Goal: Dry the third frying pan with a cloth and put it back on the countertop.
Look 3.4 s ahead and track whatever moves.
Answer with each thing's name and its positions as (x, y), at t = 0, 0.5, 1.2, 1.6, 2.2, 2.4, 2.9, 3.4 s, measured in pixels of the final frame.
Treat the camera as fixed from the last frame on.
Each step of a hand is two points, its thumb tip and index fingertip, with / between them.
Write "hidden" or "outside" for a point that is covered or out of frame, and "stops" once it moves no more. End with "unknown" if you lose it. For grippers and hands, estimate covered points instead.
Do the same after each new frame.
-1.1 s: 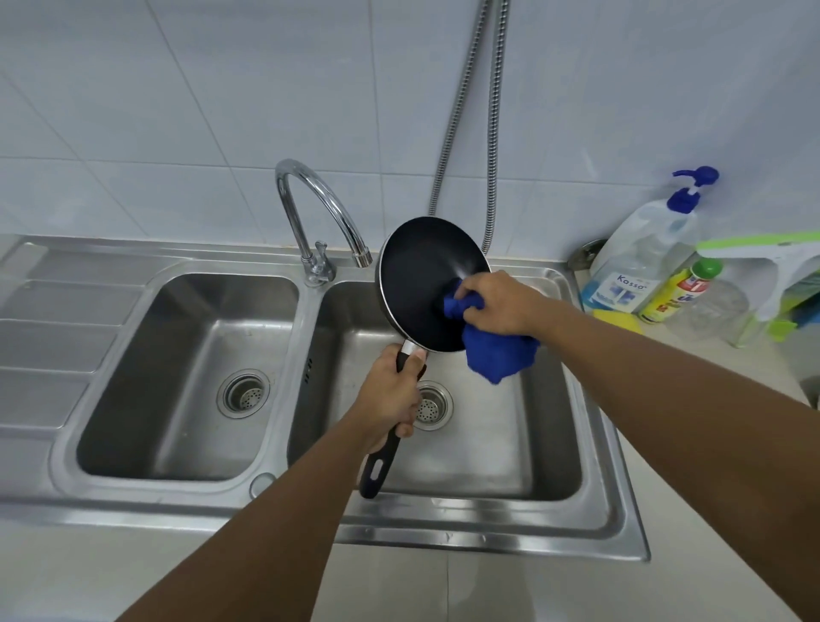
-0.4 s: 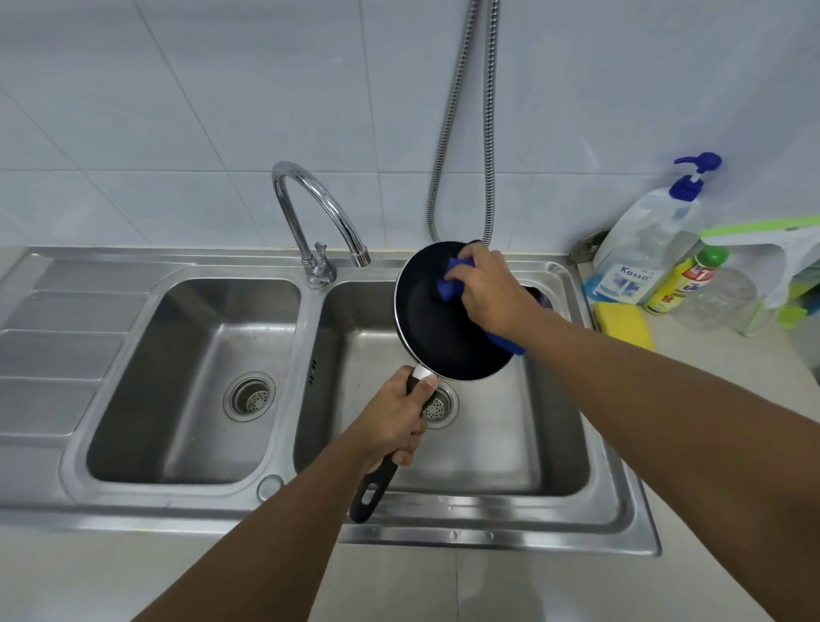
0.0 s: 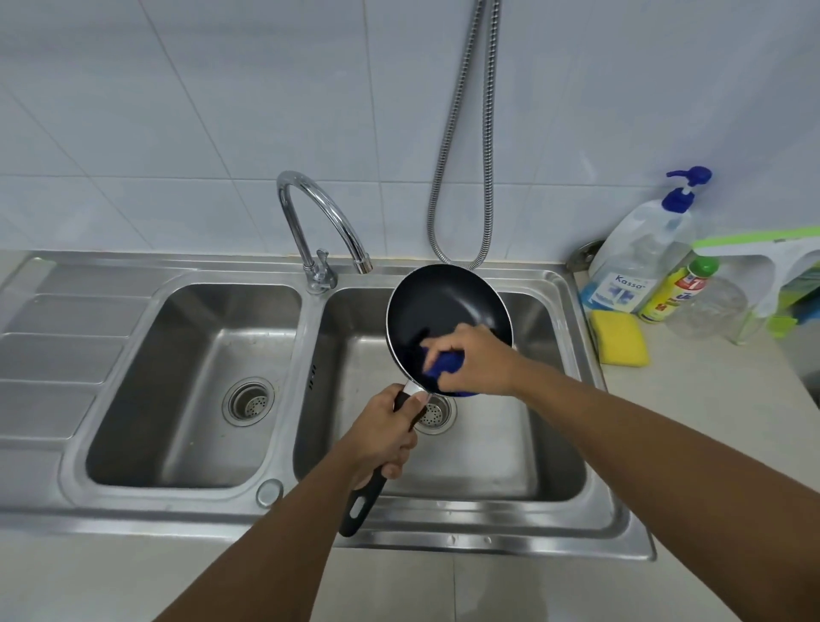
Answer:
small black frying pan: (448, 328) (477, 348) (486, 345) (503, 343) (550, 353) (570, 349) (758, 364) outside
blue cloth: (447, 367) (480, 308) (526, 352) (614, 380) (629, 417) (639, 434) stops
left hand: (424, 392)/(417, 412) (456, 412)/(453, 429) (467, 403)/(468, 421) (493, 405)/(496, 426) (537, 413)/(546, 435) (562, 403)/(574, 424) (748, 399)/(743, 427) (760, 452)/(738, 432)
right hand: (443, 383)/(425, 374) (490, 322)/(479, 311) (532, 372)/(520, 348) (624, 385)/(632, 362) (639, 418)/(668, 390) (665, 423)/(664, 459) outside/(808, 544) outside

